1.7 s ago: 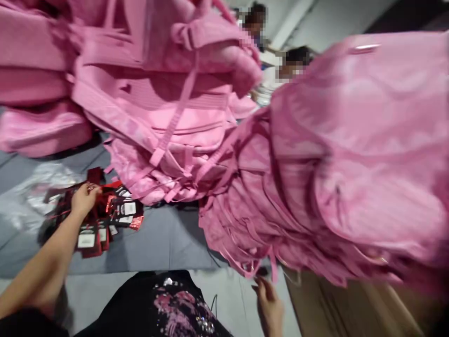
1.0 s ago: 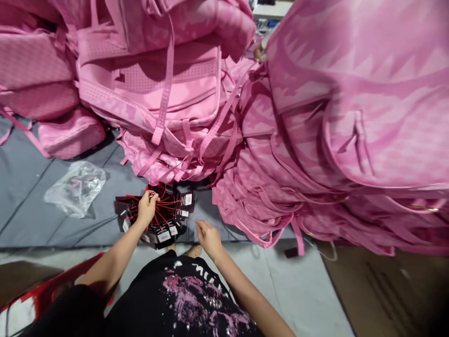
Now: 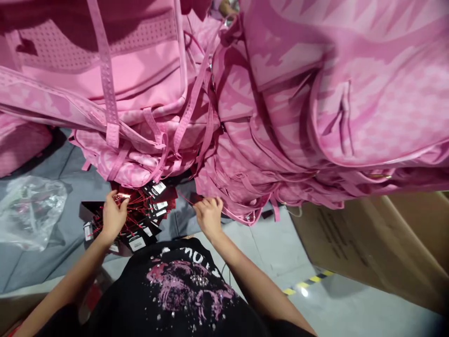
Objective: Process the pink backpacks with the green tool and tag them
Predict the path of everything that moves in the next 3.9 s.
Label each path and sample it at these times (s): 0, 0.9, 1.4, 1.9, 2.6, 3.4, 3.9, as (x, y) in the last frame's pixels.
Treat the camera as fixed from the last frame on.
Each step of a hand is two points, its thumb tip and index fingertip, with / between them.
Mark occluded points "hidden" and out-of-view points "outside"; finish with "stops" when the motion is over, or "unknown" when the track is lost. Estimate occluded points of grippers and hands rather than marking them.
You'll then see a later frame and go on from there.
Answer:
bundle of hang tags with red strings: (128, 217) (118, 218) stops
black and red hang tag: (196, 199) (179, 217) (184, 213) (187, 202) (203, 213) (208, 217) (206, 217)
left hand: (128, 199)/(118, 192) (182, 209)/(185, 213) (187, 205)/(193, 206) (211, 205)/(215, 206) (202, 202)/(203, 200) (214, 206)/(212, 209) (215, 209)/(213, 212)
right hand: (194, 207)/(191, 211) (211, 206)/(214, 205) (213, 207)/(219, 208) (220, 211)/(217, 210) (223, 204)/(219, 203) (219, 204)/(213, 203) (217, 208)/(214, 213)

